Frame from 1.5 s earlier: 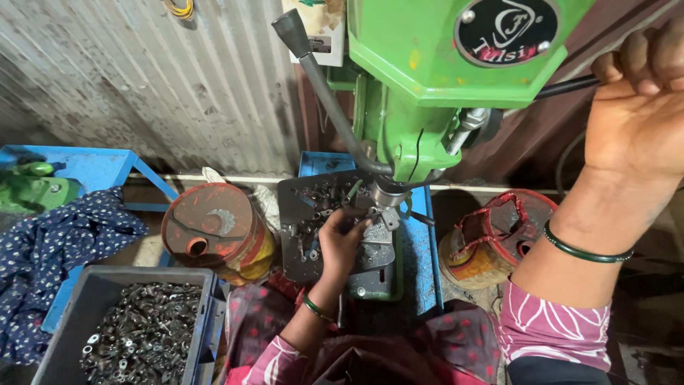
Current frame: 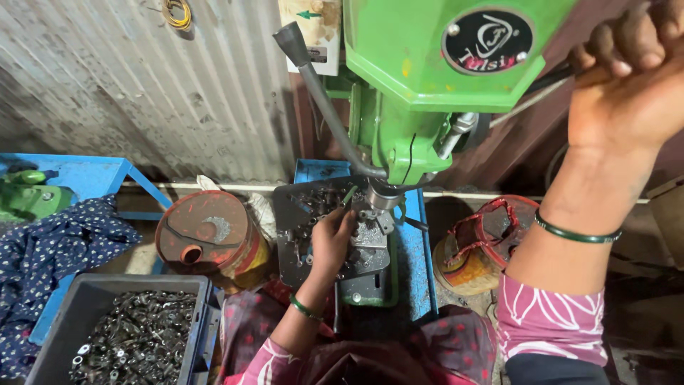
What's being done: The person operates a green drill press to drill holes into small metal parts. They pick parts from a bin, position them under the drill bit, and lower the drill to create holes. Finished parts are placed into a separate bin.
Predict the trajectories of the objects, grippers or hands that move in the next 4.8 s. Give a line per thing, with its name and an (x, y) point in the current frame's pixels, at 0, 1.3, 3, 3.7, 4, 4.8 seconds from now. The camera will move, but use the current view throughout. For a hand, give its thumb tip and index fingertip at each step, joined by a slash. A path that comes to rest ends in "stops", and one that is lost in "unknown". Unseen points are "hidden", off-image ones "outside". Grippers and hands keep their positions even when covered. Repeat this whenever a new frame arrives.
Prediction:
black drill press feed lever: (572, 71) (551, 187) (541, 114) hidden hidden (565, 114)
shallow grey-blue plastic bin: hidden hidden (174, 199) (187, 213) (185, 217) (185, 219)
small dark metal part: (354, 213) (333, 222) (230, 207) hidden hidden hidden
left hand: (355, 212)/(355, 217) (350, 222)/(340, 207) (235, 196)/(228, 194) (278, 230)/(252, 229) (265, 233)/(246, 235) (317, 222)/(314, 207)
right hand: outside/(641, 67) (675, 280)/(603, 244) (630, 128)/(586, 141) unknown

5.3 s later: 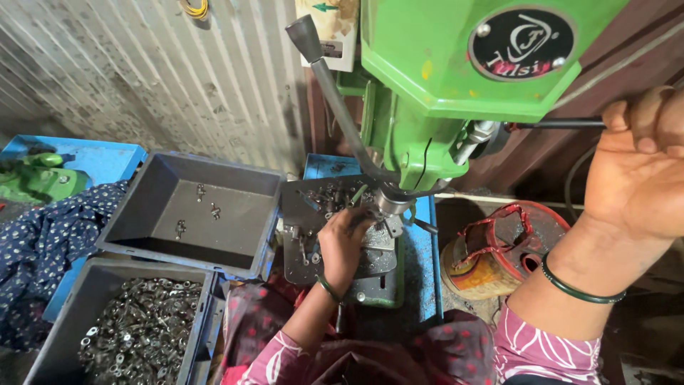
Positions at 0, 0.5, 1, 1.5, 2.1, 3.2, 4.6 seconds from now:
black drill press feed lever: (593, 123) (591, 113) (590, 136) (564, 200) (577, 187) (574, 201) (591, 142)
left hand: (370, 222)/(364, 209) (371, 223)/(365, 211) (373, 223)/(368, 212) (365, 227)/(362, 214) (365, 228)/(366, 216) (365, 214)/(358, 218) (377, 244)/(366, 211)
right hand: outside/(650, 158) outside/(651, 139) outside/(644, 176) outside/(619, 261) outside/(642, 220) outside/(638, 274) outside/(663, 195)

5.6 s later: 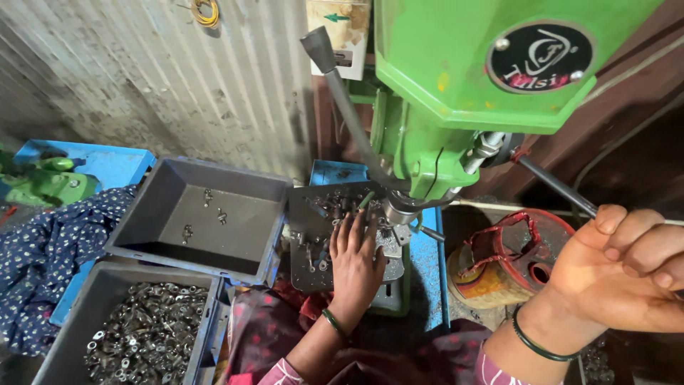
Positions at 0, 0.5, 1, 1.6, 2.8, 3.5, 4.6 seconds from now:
black drill press feed lever: (582, 201) (588, 165) (595, 122) (601, 132) (594, 164) (578, 209) (611, 125)
small dark metal part: (381, 221) (375, 220) (225, 234) hidden hidden hidden hidden
small dark metal part: hidden hidden hidden (287, 238) (371, 226) (375, 225) (377, 226)
left hand: (380, 250)/(372, 215) (364, 230)/(367, 220) (305, 239)/(310, 230) (294, 245)/(286, 227) (369, 232)/(359, 222) (368, 233)/(361, 230) (368, 237)/(363, 227)

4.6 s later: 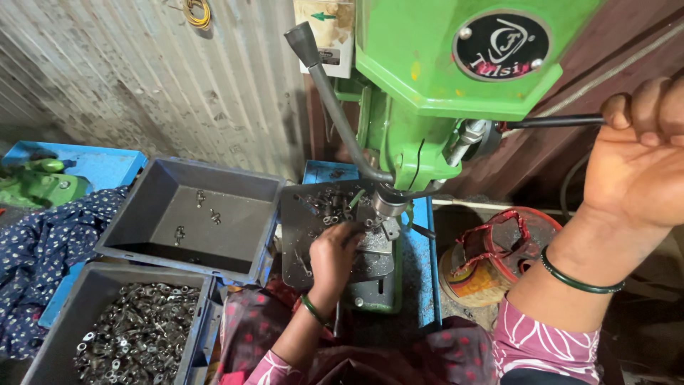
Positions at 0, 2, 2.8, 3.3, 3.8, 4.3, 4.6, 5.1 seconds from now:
black drill press feed lever: (588, 120) (576, 115) (589, 118) (578, 159) (555, 205) (588, 89) (591, 82) (589, 81)
small dark metal part: hidden hidden (366, 224) (367, 224) (367, 226) (362, 218) (351, 224) (362, 226)
left hand: (360, 234)/(354, 225) (322, 264)/(316, 244) (370, 233)/(357, 219) (360, 231)/(356, 220) (359, 231)/(356, 221) (358, 219)/(355, 221) (347, 229)/(348, 219) (353, 235)/(355, 223)
right hand: outside/(666, 154) outside/(643, 138) outside/(661, 151) outside/(651, 218) (673, 308)/(617, 278) outside/(679, 113) outside/(668, 92) outside/(663, 90)

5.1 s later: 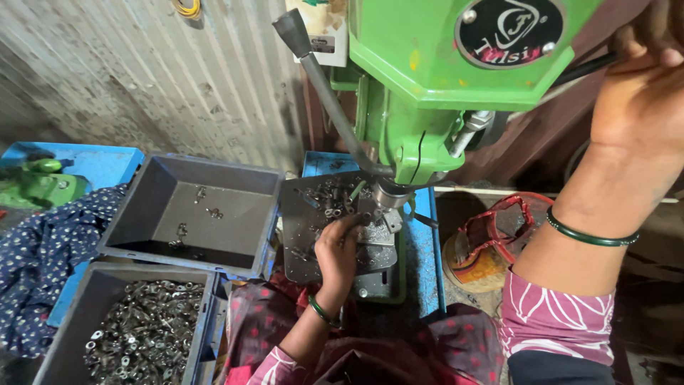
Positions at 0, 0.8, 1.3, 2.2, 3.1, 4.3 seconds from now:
black drill press feed lever: (598, 62) (594, 96) (566, 184) (586, 113) (586, 115) (592, 115)
small dark metal part: (364, 218) (371, 213) (370, 210) (249, 196) hidden hidden
small dark metal part: hidden hidden hidden hidden (341, 214) (372, 215)
left hand: (356, 227)/(357, 216) (365, 228)/(364, 212) (364, 230)/(363, 209) (287, 207)/(267, 192) (344, 217)/(341, 202) (372, 224)/(362, 213)
right hand: outside/(678, 69) outside/(671, 123) outside/(627, 250) outside/(641, 128) outside/(634, 146) outside/(648, 146)

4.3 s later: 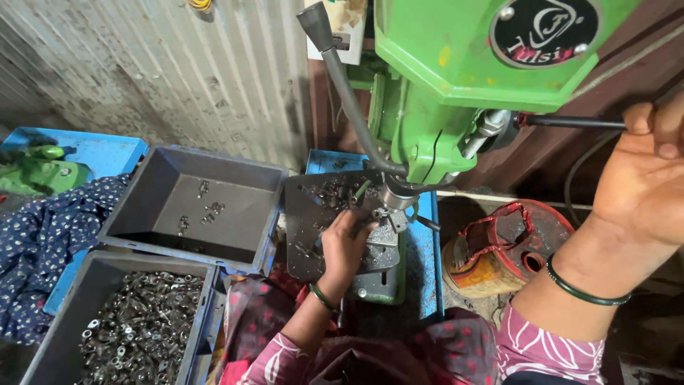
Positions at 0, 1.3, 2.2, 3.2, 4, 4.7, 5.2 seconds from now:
black drill press feed lever: (604, 124) (582, 189) (614, 101) (608, 107) (573, 185) (609, 109) (610, 111)
left hand: (375, 224)/(365, 212) (378, 221)/(368, 214) (371, 208)/(365, 210) (376, 227)/(372, 205) (377, 237)/(367, 200) (308, 197)/(297, 185) (353, 205)/(359, 181)
right hand: outside/(659, 156) outside/(632, 260) outside/(683, 114) outside/(673, 123) (683, 289)/(625, 256) outside/(668, 131) outside/(668, 131)

